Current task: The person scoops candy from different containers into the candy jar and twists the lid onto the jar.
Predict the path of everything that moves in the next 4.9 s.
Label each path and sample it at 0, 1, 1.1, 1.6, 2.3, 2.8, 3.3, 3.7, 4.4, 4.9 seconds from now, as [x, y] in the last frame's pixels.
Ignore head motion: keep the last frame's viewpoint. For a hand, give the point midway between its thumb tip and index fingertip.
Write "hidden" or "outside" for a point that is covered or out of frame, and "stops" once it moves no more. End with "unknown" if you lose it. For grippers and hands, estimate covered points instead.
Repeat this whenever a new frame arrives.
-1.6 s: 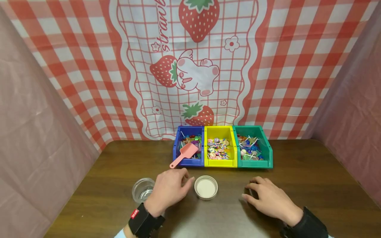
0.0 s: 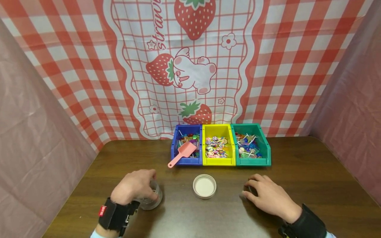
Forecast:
clear candy jar: [150, 196] [173, 198] [176, 200] [192, 206] [210, 219] [220, 224] stops
left hand: [161, 190] [183, 195] [186, 197] [203, 203] [222, 219] [233, 223] [229, 209] [194, 167] [176, 155] [178, 157]

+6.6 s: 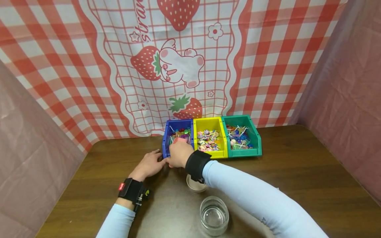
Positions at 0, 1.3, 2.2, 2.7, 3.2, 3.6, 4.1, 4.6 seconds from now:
pink plastic scoop: [180, 141] [174, 140] [173, 136] [178, 137] [178, 140] [177, 141] [179, 142] hidden
right hand: [172, 157] [180, 138] [182, 137] [187, 132] [184, 136] [184, 137] [185, 137] [181, 136]

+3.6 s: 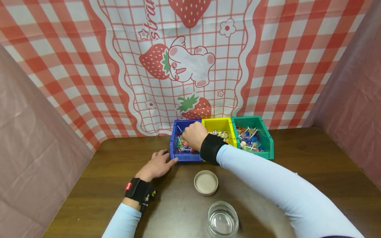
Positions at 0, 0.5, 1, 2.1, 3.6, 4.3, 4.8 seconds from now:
pink plastic scoop: [185, 142] [187, 142] hidden [186, 148] [186, 141] [188, 138] [195, 144]
scoopful of yellow, purple and blue candies: hidden hidden hidden hidden [184, 141] [186, 139] [191, 145]
right hand: [192, 138] [193, 138] [189, 137] [191, 141] [197, 134] [202, 136] [210, 142]

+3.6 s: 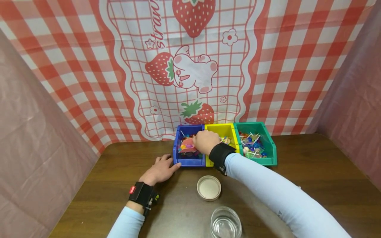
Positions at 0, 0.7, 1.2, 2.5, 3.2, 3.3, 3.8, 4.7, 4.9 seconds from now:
pink plastic scoop: [189, 145] [191, 142] [198, 148] [235, 207] [236, 213] [236, 213] [238, 211] [209, 144] [200, 137]
scoopful of yellow, purple and blue candies: [187, 145] [189, 143] [194, 150] [233, 210] [235, 214] [233, 215] [226, 227] stops
right hand: [200, 139] [204, 140] [213, 146] [245, 196] [245, 201] [245, 201] [246, 198] [220, 143] [210, 134]

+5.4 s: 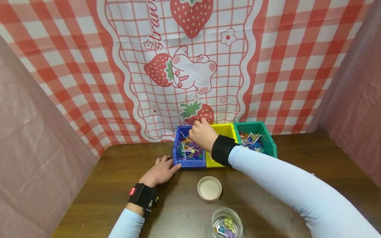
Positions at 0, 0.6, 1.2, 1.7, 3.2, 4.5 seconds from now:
pink plastic scoop: [192, 138] [190, 143] [188, 149] [189, 145] [186, 148] [187, 147]
right hand: [199, 134] [196, 135] [193, 139] [197, 137] [195, 141] [197, 139]

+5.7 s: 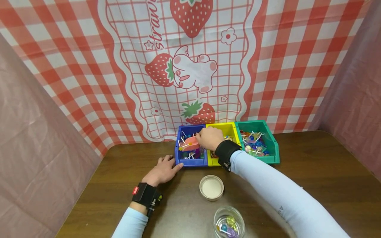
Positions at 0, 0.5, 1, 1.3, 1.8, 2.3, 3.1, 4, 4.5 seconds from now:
pink plastic scoop: [190, 143] [193, 143] [195, 142] [196, 140] [208, 151] [227, 181] [238, 207] [237, 201] [223, 164]
scoopful of pink, orange and green candies: [188, 145] [191, 143] [194, 142] [194, 140] [205, 152] [226, 183] [237, 209] [224, 224] [224, 224]
right hand: [203, 138] [206, 137] [209, 138] [210, 138] [221, 147] [236, 172] [246, 194] [245, 188] [235, 161]

